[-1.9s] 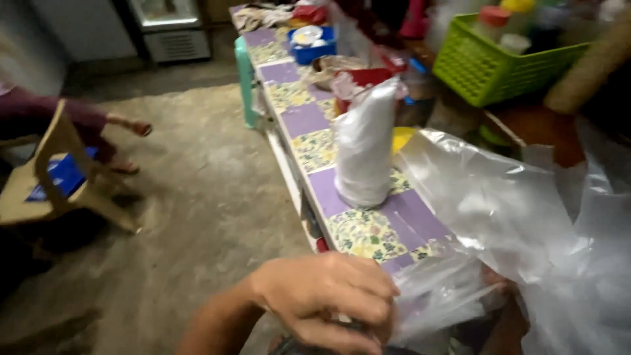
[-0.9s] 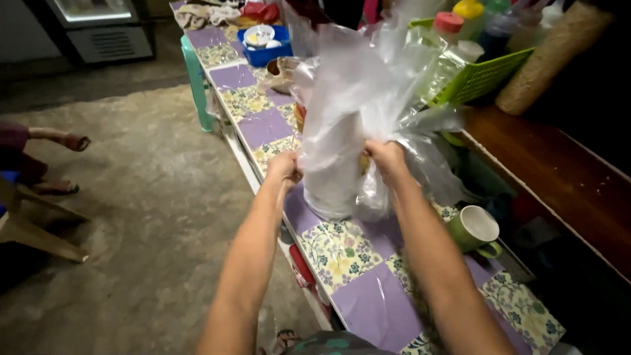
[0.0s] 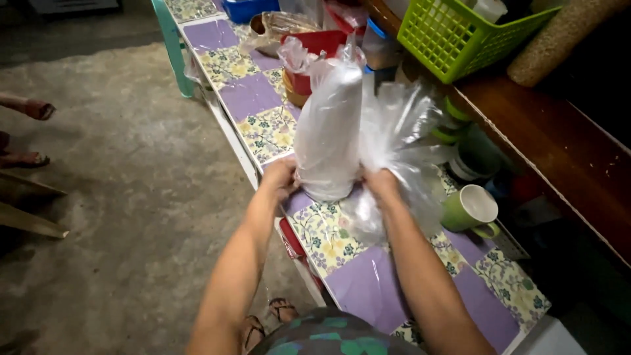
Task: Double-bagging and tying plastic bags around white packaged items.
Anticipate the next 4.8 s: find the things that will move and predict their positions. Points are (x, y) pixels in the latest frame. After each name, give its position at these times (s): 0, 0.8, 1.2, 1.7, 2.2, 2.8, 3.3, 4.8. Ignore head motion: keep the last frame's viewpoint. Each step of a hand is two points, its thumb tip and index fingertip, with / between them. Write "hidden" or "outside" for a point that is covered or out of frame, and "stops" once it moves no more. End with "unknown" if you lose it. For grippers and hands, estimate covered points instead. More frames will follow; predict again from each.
bunch of clear plastic bags: (399, 153) (401, 161) (412, 141) (407, 141) (402, 133) (390, 165) (397, 169) (318, 245)
clear plastic bag: (328, 133) (332, 133) (332, 123) (326, 128) (329, 123) (323, 119) (327, 132) (331, 223)
left hand: (294, 161)/(296, 162) (290, 177)/(281, 165) (331, 183)/(317, 145) (294, 145)/(271, 126) (318, 149)/(311, 122) (309, 143)/(308, 151) (322, 184)/(294, 160) (100, 341)/(106, 325)
right hand: (362, 172)/(367, 180) (352, 187)/(353, 191) (370, 142)/(365, 138) (341, 165)/(345, 163) (346, 164)/(350, 157) (328, 183)/(319, 182) (339, 193)/(338, 191) (297, 306)/(295, 297)

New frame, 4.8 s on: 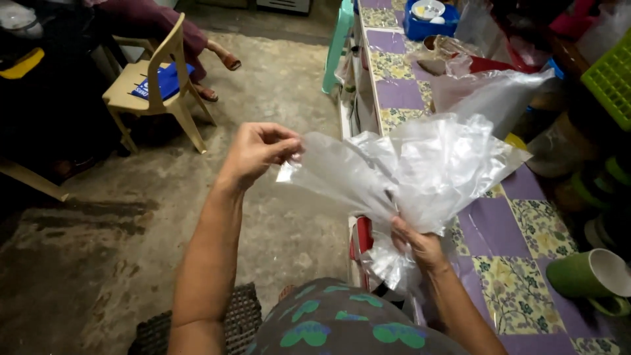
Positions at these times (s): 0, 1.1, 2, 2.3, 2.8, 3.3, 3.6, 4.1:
bunch of clear plastic bags: (434, 182) (413, 183) (461, 207) (507, 202) (626, 232) outside (619, 109) (535, 179)
clear plastic bag: (330, 173) (347, 178) (401, 207) (432, 252) (482, 225) (472, 135) (483, 122) (481, 124)
left hand: (297, 144)/(299, 141) (341, 186)/(340, 195) (378, 207)/(379, 199) (414, 234)/(408, 232) (459, 185)/(459, 187) (492, 56)/(504, 57) (442, 105)/(444, 105) (428, 151)/(423, 152)
right hand: (395, 220)/(392, 218) (382, 214)/(379, 212) (448, 215)/(431, 220) (510, 243)/(491, 226) (568, 236)/(561, 229) (587, 96)/(585, 98) (532, 120)/(528, 122) (485, 172)/(482, 174)

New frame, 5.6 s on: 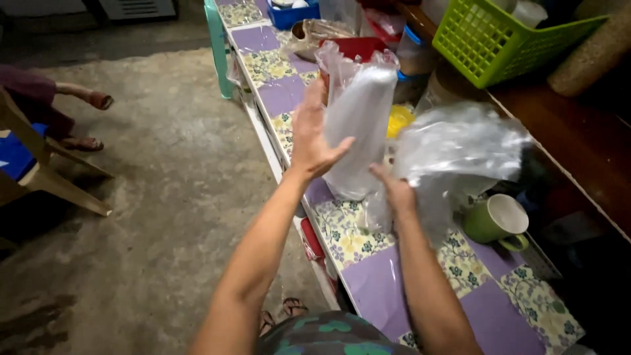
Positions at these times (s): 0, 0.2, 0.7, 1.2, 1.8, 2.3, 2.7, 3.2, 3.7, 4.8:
bunch of clear plastic bags: (449, 163) (442, 147) (437, 148) (544, 170) (537, 182) (481, 182) (458, 181) (435, 177) (427, 182) (422, 158)
clear plastic bag: (357, 128) (365, 118) (361, 124) (367, 119) (367, 119) (362, 122) (359, 124) (358, 128) (357, 130) (355, 125)
left hand: (349, 139)/(315, 86) (367, 150)/(337, 100) (359, 170)/(336, 138) (355, 188)/(344, 170) (340, 189)/(352, 195) (327, 165)/(328, 169) (327, 161)/(328, 161) (329, 164)/(330, 168) (323, 164)/(322, 167) (321, 162)/(323, 162)
right hand: (378, 164)/(387, 166) (362, 173)/(371, 164) (380, 171)/(388, 175) (516, 184)/(517, 169) (541, 218)/(535, 202) (454, 173)/(427, 167) (416, 168)/(411, 171) (403, 170)/(397, 173) (387, 175)/(387, 179) (381, 172)/(381, 175)

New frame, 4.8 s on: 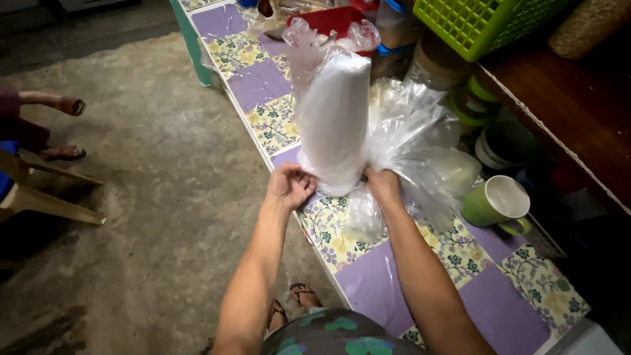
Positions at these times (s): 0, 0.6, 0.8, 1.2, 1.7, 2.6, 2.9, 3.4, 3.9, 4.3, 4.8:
bunch of clear plastic bags: (406, 148) (403, 147) (403, 148) (402, 145) (404, 145) (396, 148) (398, 149) (424, 143) (399, 139) (430, 147) (415, 201)
clear plastic bag: (332, 120) (331, 124) (330, 128) (332, 124) (328, 123) (321, 126) (318, 122) (327, 115) (323, 122) (312, 148) (312, 148)
left hand: (300, 167)/(301, 166) (302, 172)/(296, 172) (300, 172)/(296, 173) (304, 162)/(305, 168) (292, 164)/(300, 164) (306, 183)/(306, 181) (309, 195)/(307, 181) (305, 157)/(301, 148) (302, 161)/(302, 151) (295, 165)/(291, 152) (229, 207)/(276, 185)
right hand: (366, 167)/(366, 170) (359, 173)/(366, 180) (360, 172)/(367, 175) (361, 172)/(366, 177) (361, 171)/(363, 174) (356, 179)/(361, 176) (351, 187)/(355, 183) (375, 152)/(378, 149) (359, 159)/(364, 173) (394, 161)/(395, 180) (379, 262)/(362, 256)

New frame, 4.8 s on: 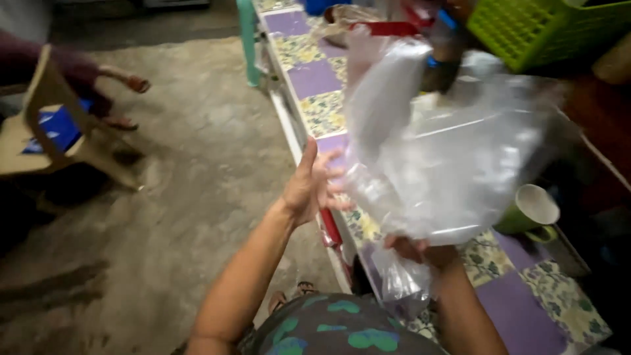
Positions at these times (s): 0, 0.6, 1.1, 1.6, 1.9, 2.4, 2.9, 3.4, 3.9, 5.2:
bunch of clear plastic bags: (454, 177) (394, 176) (403, 181) (371, 192) (327, 189) (405, 209) (399, 182) (417, 203) (462, 188) (468, 82)
clear plastic bag: hidden (258, 225) (283, 211) (234, 218) (257, 247) (168, 231) (313, 221) (358, 221) (394, 266) (400, 74)
left hand: (306, 142)/(337, 142) (208, 192)/(209, 184) (202, 198)/(239, 199) (167, 196)/(170, 207) (243, 212)/(240, 212) (229, 204)/(217, 210) (263, 202)/(264, 198) (354, 242)/(349, 223) (384, 221)/(389, 223) (352, 113)/(352, 112)
right hand: (413, 227)/(396, 223) (380, 207)/(360, 212) (387, 214)/(371, 213) (348, 226)/(342, 212) (320, 224)/(310, 222) (375, 207)/(368, 209) (364, 215)/(364, 216) (395, 218)/(396, 223) (460, 187)/(439, 169) (431, 112)/(428, 115)

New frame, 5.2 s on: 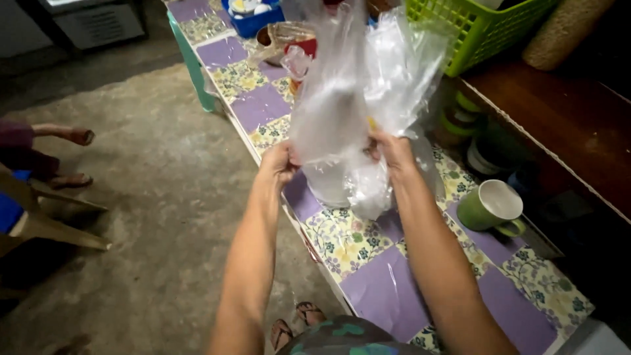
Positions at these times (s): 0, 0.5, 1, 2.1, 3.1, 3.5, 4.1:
bunch of clear plastic bags: (399, 99) (401, 155) (403, 174) (395, 155) (392, 196) (297, 214) (288, 225)
clear plastic bag: (330, 104) (341, 137) (341, 142) (330, 139) (325, 129) stops
left hand: (295, 143)/(295, 143) (307, 167)/(310, 168) (312, 193)/(304, 179) (320, 196)/(305, 154) (303, 228)/(296, 188) (157, 282)/(181, 272) (119, 320)/(74, 256)
right hand: (371, 133)/(369, 137) (374, 175)/(372, 178) (363, 198)/(367, 193) (357, 187)/(359, 182) (362, 253)/(345, 240) (288, 282)/(278, 285) (292, 267)/(285, 268)

